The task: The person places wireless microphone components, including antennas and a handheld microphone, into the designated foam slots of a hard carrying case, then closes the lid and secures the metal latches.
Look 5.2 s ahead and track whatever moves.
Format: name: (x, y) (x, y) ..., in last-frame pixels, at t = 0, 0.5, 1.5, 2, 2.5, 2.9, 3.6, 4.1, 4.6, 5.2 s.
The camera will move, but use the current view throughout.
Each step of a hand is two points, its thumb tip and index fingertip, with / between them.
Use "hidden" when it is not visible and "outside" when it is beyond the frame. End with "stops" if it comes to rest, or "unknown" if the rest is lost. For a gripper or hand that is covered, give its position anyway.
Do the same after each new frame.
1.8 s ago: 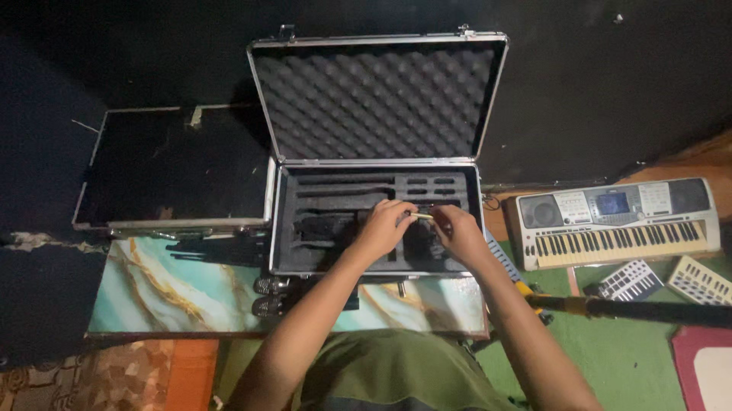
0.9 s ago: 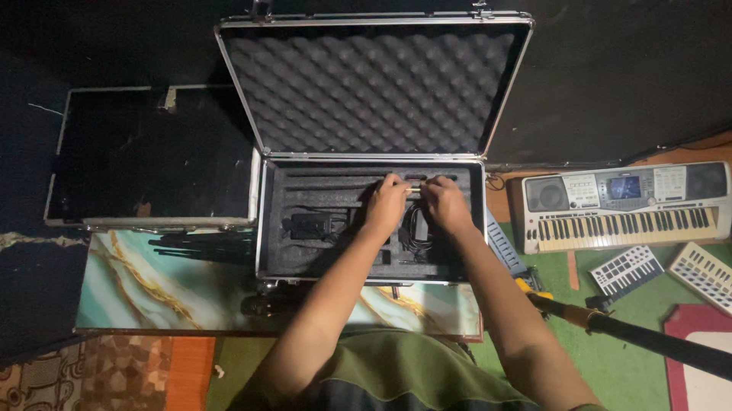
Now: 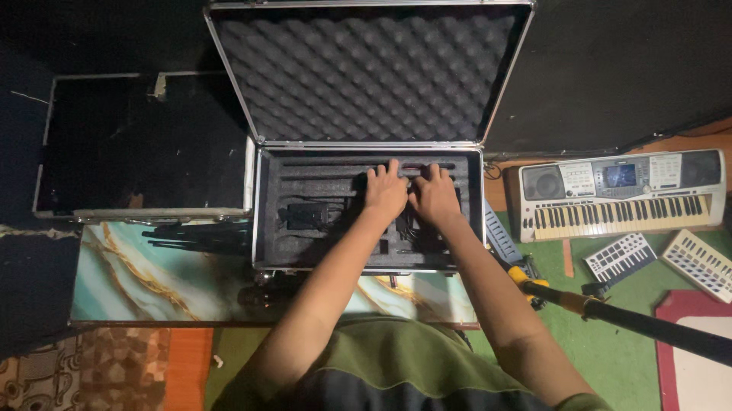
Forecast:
small AA battery: (393, 281) (393, 281) (393, 281) (394, 287) (399, 295) (405, 303) (427, 286) (440, 207) (439, 171) (436, 171)
left hand: (403, 194)/(401, 187) (408, 197)/(408, 174) (385, 318)/(387, 301) (386, 286)/(399, 276) (386, 286)/(388, 285) (400, 311)/(399, 301) (415, 297)/(414, 280) (432, 211)/(431, 206) (432, 181)/(433, 176) (427, 190)/(429, 176)
right hand: (411, 196)/(417, 182) (416, 198)/(424, 172) (436, 317)/(438, 292) (393, 298)/(396, 288) (399, 295)/(401, 291) (414, 311)/(418, 297) (438, 300)/(437, 282) (454, 213)/(453, 208) (449, 182)/(450, 178) (443, 188)/(443, 178)

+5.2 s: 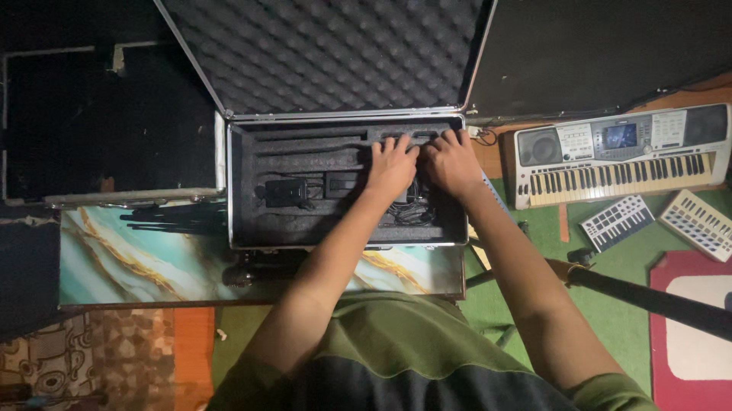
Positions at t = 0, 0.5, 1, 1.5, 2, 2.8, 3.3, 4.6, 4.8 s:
black handheld microphone: (265, 276) (265, 276) (265, 276) (265, 276) (265, 276) (265, 276) (265, 276) (288, 273) (280, 280)
left hand: (412, 166)/(415, 151) (413, 161)/(413, 156) (413, 165)/(413, 158) (386, 204)/(383, 177) (302, 346)/(285, 292) outside/(85, 385) outside/(11, 372) (242, 283)/(237, 262) (231, 291)/(228, 270)
right hand: (429, 164)/(430, 153) (425, 168)/(423, 149) (428, 171)/(425, 152) (453, 193)/(456, 169) (466, 289)/(465, 247) (314, 330)/(305, 291) (197, 376)/(197, 333) (331, 270)/(347, 263) (326, 276)/(336, 268)

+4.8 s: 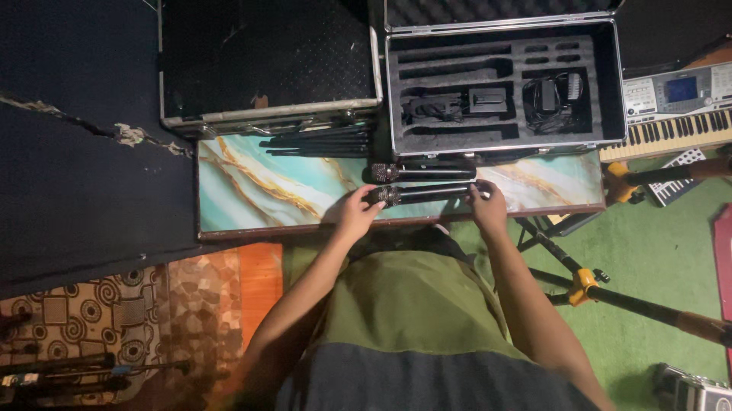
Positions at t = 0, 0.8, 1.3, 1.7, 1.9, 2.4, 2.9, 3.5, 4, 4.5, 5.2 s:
black handheld microphone: (426, 193) (451, 175) (475, 142) (478, 116) (471, 117) (461, 123) (457, 128) (457, 129) (455, 138) stops
left hand: (384, 203)/(377, 185) (373, 192)/(365, 170) (413, 160)/(409, 129) (426, 132)/(423, 103) (423, 132)/(420, 107) (417, 137)/(416, 117) (411, 141)/(410, 128) (413, 139)/(415, 128) (446, 120)/(441, 101) (393, 159)/(383, 105) (368, 173)/(357, 159)
right hand: (470, 185)/(475, 181) (511, 191)/(519, 161) (535, 154)/(536, 129) (526, 127)/(526, 106) (514, 126)/(514, 105) (505, 131)/(500, 113) (498, 138)/(496, 115) (500, 133)/(493, 129) (514, 126)/(510, 113) (534, 157)/(536, 122) (482, 177)/(483, 168)

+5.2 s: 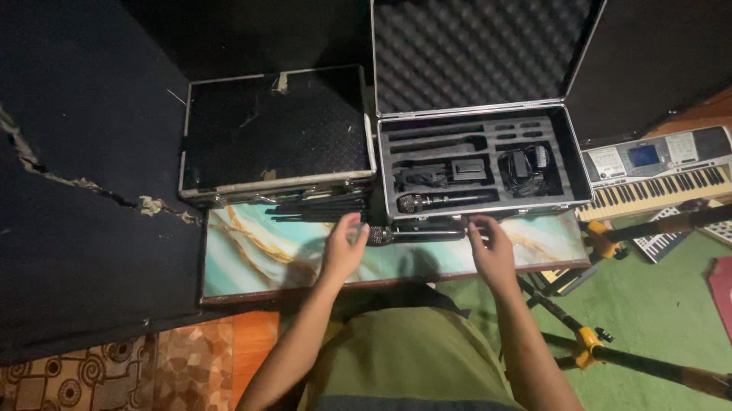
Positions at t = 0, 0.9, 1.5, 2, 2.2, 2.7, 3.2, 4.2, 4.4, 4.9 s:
black handheld microphone: (417, 235) (416, 238) (385, 211) (433, 208) (445, 202) (471, 160) (477, 140) (437, 139) stops
left hand: (368, 226)/(358, 214) (373, 243)/(365, 222) (397, 216)/(399, 201) (428, 234)/(436, 227) (440, 227)/(446, 220) (432, 174)/(425, 156) (448, 140)/(442, 122) (411, 145)/(405, 135) (409, 144)/(405, 132) (410, 148)/(404, 139)
right hand: (469, 226)/(470, 219) (463, 232)/(466, 229) (426, 254)/(430, 245) (452, 193)/(465, 153) (462, 184)/(468, 151) (528, 149)/(536, 135) (532, 145)/(536, 114) (477, 137)/(478, 114) (477, 135)/(476, 115) (474, 141)/(471, 122)

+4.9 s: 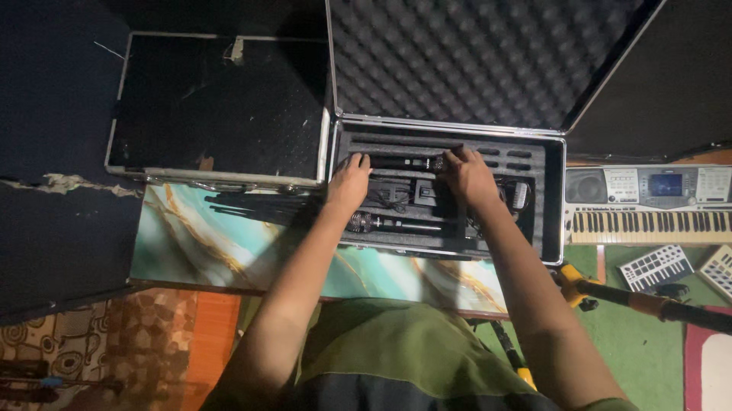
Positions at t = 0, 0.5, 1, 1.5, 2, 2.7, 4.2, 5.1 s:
thin black antenna: (260, 217) (260, 217) (260, 217) (260, 217) (260, 217) (260, 217) (238, 222) (162, 229)
left hand: (370, 170)/(366, 157) (367, 171)/(365, 157) (365, 173)/(363, 160) (372, 185)/(368, 159) (261, 247)/(253, 221) (85, 243)/(75, 216) (199, 224)/(200, 216) (75, 223)/(83, 224)
right hand: (443, 177)/(447, 151) (433, 183)/(447, 163) (418, 199)/(448, 164) (429, 197)/(448, 165) (400, 245)/(405, 214) (225, 245)/(230, 216) (286, 238)/(286, 227) (252, 234)/(250, 235)

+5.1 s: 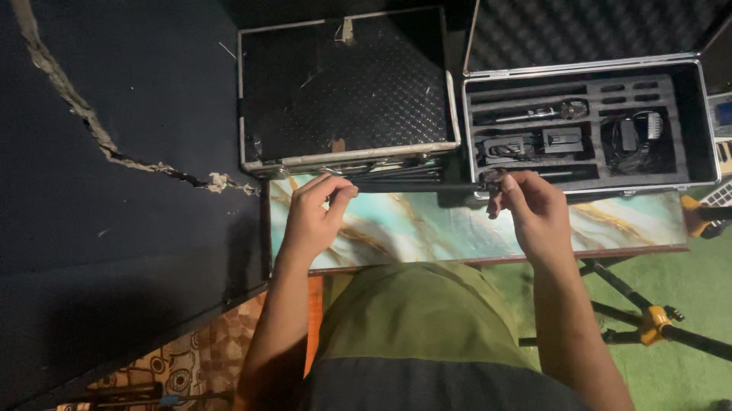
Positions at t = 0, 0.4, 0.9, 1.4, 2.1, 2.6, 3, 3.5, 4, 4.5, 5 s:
thin black antenna: (417, 187) (445, 189) (525, 181) (567, 147) (528, 111) (526, 112) (532, 104) (527, 101) stops
left hand: (353, 187)/(352, 189) (379, 186)/(378, 188) (469, 177)/(466, 179) (532, 143)/(528, 139) (491, 111)/(487, 114) (495, 111)/(490, 113) (523, 100)/(519, 96) (510, 128)/(507, 108) (403, 176)/(399, 152) (354, 196)/(352, 187) (365, 199)/(367, 185)
right hand: (506, 180)/(497, 184) (520, 199)/(518, 183) (614, 190)/(614, 167) (653, 147)/(651, 132) (597, 106)/(594, 98) (597, 103)/(596, 93) (590, 113)/(595, 97) (605, 121)/(610, 101) (515, 170)/(521, 144) (428, 197)/(429, 178) (436, 199)/(427, 184)

